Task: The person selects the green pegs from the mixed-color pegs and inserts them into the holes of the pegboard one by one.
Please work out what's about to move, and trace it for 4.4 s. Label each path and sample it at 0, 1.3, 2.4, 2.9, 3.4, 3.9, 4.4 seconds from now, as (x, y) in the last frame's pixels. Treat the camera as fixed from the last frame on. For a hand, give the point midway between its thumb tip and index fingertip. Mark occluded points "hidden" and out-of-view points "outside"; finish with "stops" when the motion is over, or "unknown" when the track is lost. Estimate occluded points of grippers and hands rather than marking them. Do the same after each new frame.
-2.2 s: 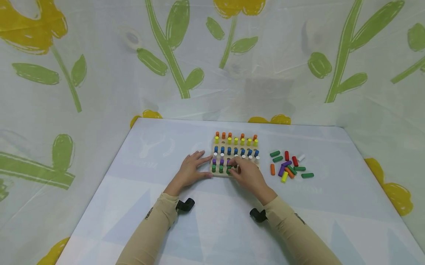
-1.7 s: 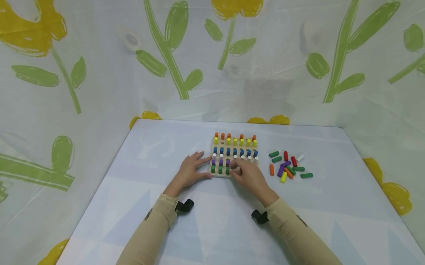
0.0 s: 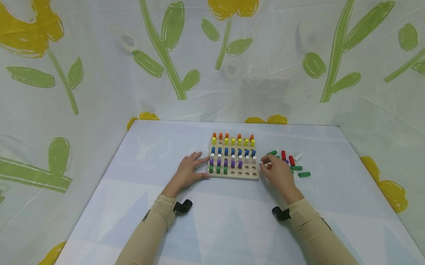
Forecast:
right hand: (260, 165) (273, 159) (271, 159) (270, 159) (271, 160) (270, 159) (267, 160)

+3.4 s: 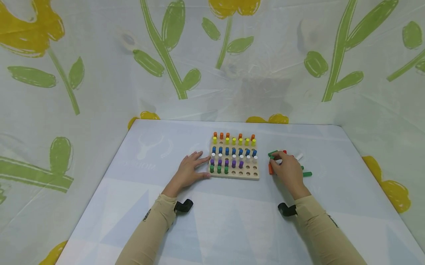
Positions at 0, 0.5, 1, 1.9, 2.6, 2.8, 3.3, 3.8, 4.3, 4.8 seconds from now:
green peg: (275, 157) (275, 157) (271, 157) (263, 162) (253, 165) (250, 166) (242, 168) (235, 169) stops
right hand: (272, 159) (271, 158) (269, 159) (259, 164) (250, 167) (248, 168) (239, 170) (234, 171) (235, 171) (244, 169)

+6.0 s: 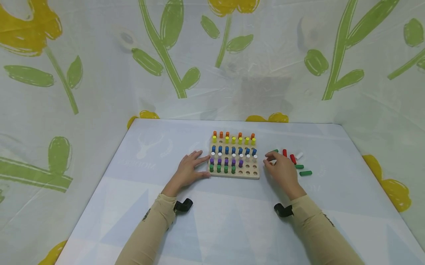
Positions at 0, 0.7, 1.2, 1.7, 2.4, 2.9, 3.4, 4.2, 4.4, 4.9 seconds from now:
green peg: (274, 152) (274, 152) (273, 152) (272, 153) (270, 155) (270, 156) (269, 156) (268, 157) stops
right hand: (265, 160) (271, 155) (272, 153) (269, 155) (266, 157) (268, 157) (269, 155) (270, 155) (269, 155) (267, 157)

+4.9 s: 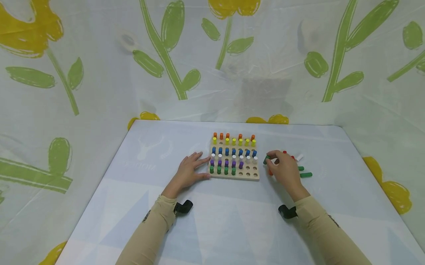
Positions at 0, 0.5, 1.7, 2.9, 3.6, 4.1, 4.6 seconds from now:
green peg: (266, 160) (262, 162) (243, 171) stops
right hand: (267, 159) (262, 161) (243, 171) (252, 170) (263, 169) (272, 168) (281, 168)

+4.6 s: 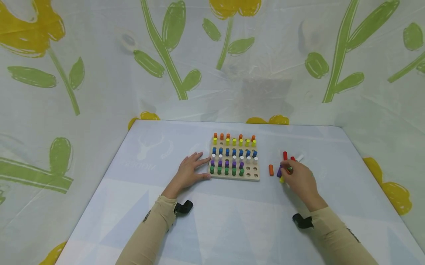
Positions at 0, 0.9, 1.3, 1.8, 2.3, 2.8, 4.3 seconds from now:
green peg: (290, 169) (288, 168) (289, 168) (289, 167) (288, 165) (286, 164) (276, 166)
right hand: (281, 169) (289, 170) (288, 171) (288, 170) (287, 167) (287, 166) (273, 169)

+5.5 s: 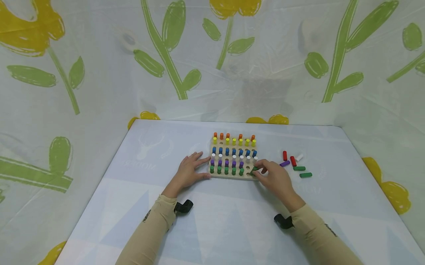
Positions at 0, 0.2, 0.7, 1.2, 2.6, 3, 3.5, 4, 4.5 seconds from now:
right hand: (253, 171) (251, 172) (249, 174) (256, 172) (277, 170) (284, 169) (293, 169) (297, 168) (297, 169)

